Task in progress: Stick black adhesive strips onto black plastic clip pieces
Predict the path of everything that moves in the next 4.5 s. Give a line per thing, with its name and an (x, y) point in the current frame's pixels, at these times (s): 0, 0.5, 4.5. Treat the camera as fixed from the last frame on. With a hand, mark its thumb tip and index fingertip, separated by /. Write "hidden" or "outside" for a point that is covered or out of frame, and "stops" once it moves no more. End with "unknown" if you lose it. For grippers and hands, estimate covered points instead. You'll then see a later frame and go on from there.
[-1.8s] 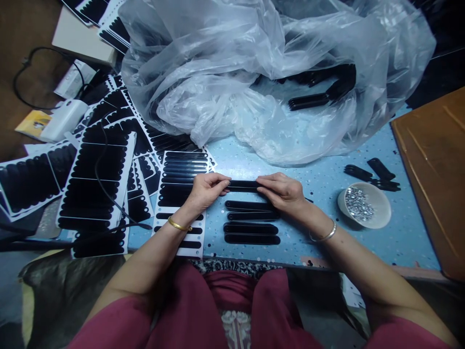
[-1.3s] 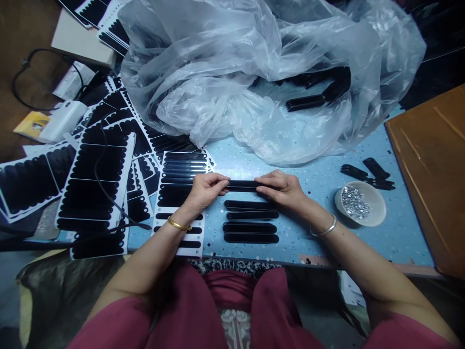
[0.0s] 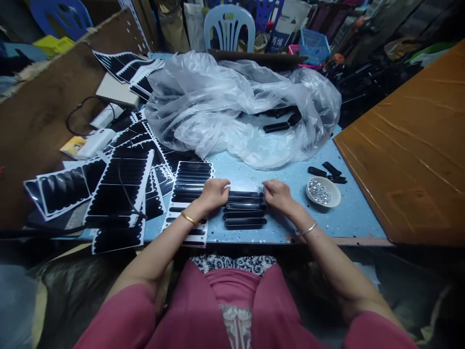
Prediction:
sheet of black adhesive strips: (189, 200) (189, 200) (217, 223)
left hand: (232, 190)/(234, 190) (240, 237)/(241, 198) (187, 231)/(200, 226)
right hand: (259, 188)/(259, 192) (247, 209)/(248, 195) unknown

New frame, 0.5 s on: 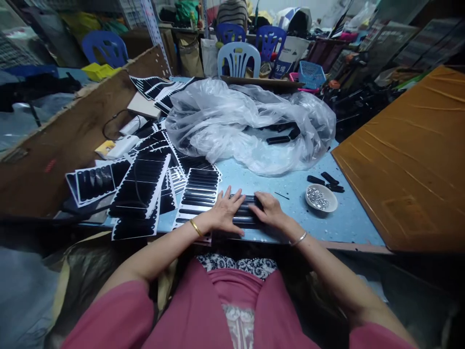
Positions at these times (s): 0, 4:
sheet of black adhesive strips: (198, 197) (223, 220)
left hand: (244, 232)/(246, 198) (198, 221)/(210, 217)

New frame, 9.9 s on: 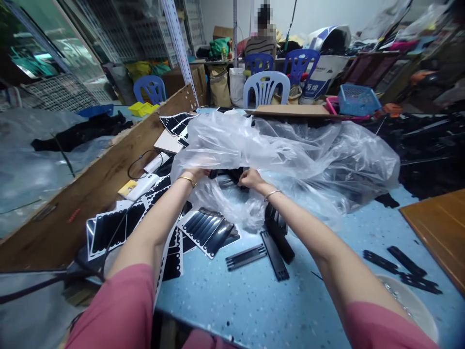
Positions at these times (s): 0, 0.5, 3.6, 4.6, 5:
large clear plastic bag: (280, 167) (277, 167) (295, 140) (299, 136) (299, 136)
handful of black clip pieces: (228, 176) (281, 213) hidden hidden hidden
small black plastic piece: hidden hidden (295, 240) (295, 240) (310, 240)
left hand: (217, 156)/(217, 160) (282, 208)/(276, 205) (222, 139)/(217, 139) (243, 184)/(247, 179) (252, 216)/(252, 207)
right hand: (236, 182)/(240, 181) (291, 221)/(290, 219) (294, 118)/(312, 115) (273, 202)/(268, 198) (298, 236)/(295, 227)

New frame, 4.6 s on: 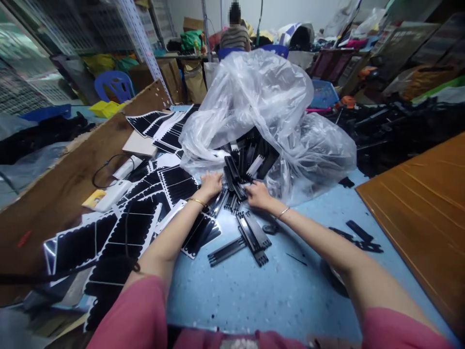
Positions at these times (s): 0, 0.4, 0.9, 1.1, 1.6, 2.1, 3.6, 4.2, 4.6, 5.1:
small black plastic piece: (270, 229) (278, 227) (378, 240) (448, 253) (448, 253) (448, 253) hidden hidden hidden hidden
long black plastic clip piece: (227, 251) (227, 251) (227, 251) (227, 251) (227, 251) (227, 251) (227, 251) (233, 279) (234, 228) (250, 239)
long black plastic clip piece: hidden hidden hidden hidden hidden hidden (223, 210) (214, 212) stops
left hand: (221, 181)/(224, 176) (231, 212)/(231, 203) (229, 212)/(224, 204) (229, 212)/(224, 206) (230, 210)/(224, 207) (234, 209)/(233, 202) (224, 216)/(229, 213) (238, 292)/(237, 259) (258, 260)/(258, 231) (250, 278)/(252, 260)
right hand: (249, 196)/(246, 193) (273, 225)/(270, 217) (339, 225)/(341, 218) (372, 230)/(378, 225) (347, 224)/(360, 231) (322, 233)/(321, 236) (235, 210)/(240, 195) (301, 280)/(300, 283) (320, 276)/(315, 274) (284, 293)/(291, 294)

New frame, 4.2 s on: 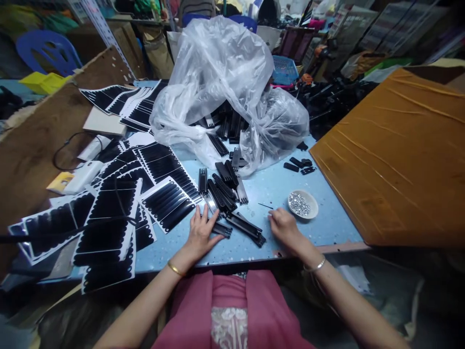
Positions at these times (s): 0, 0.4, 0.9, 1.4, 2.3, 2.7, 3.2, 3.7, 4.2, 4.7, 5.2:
long black plastic clip piece: (247, 232) (247, 232) (247, 232) (230, 231) (227, 242) (228, 248) (230, 247) (235, 242) stops
long black plastic clip piece: (246, 224) (246, 224) (249, 221) (237, 225) (234, 234) (241, 236) (243, 229) (241, 227) (231, 225) (232, 232) (234, 229)
long black plastic clip piece: (218, 229) (215, 192) (230, 195) stops
left hand: (222, 235)/(219, 212) (237, 211)/(235, 188) (231, 223)/(232, 210) (215, 234)/(222, 212) (214, 244)/(222, 232) (215, 256)/(212, 254) (215, 253)/(214, 251) (221, 250)/(220, 243) (214, 227)/(218, 221) (216, 237)/(220, 232) (219, 232)/(219, 229)
right hand: (269, 217)/(269, 220) (283, 214)/(280, 214) (257, 228)/(263, 229) (244, 237)/(240, 225) (240, 250)/(240, 233) (250, 256)/(254, 235) (256, 238)/(254, 238) (254, 233)/(254, 227) (249, 229)/(247, 219) (252, 228)/(247, 224) (254, 233)/(248, 225)

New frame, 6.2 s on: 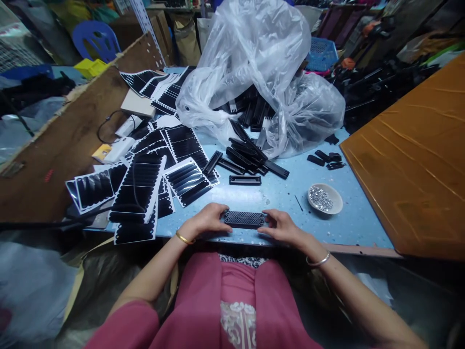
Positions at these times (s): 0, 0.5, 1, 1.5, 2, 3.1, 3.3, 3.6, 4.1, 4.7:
long black plastic clip piece: (245, 179) (245, 183) (244, 196) (242, 201) (242, 201) (242, 201) (242, 201) (242, 201) (242, 201) (244, 210)
long black plastic clip piece: (212, 163) (212, 163) (212, 163) (212, 159) (233, 183) (243, 195) (243, 195) (243, 195) (243, 195) (244, 204)
long black plastic clip piece: (231, 167) (231, 167) (231, 167) (231, 167) (231, 167) (241, 182) (243, 184) (245, 183) (246, 193) (244, 198)
left hand: (231, 228)/(226, 218) (232, 184)/(230, 183) (225, 199)/(230, 195) (209, 165)/(211, 161) (227, 189)/(231, 184) (228, 183)/(232, 181) (230, 185)/(234, 185) (233, 184)/(237, 186) (235, 188)/(238, 189) (232, 206)/(228, 190)
right hand: (260, 226)/(260, 215) (258, 184)/(259, 185) (264, 197)/(257, 196) (266, 196)/(261, 197) (259, 183)/(254, 179) (264, 186)/(259, 183) (262, 185)/(254, 180) (255, 184)/(254, 182) (257, 186)/(257, 190) (267, 200)/(260, 195)

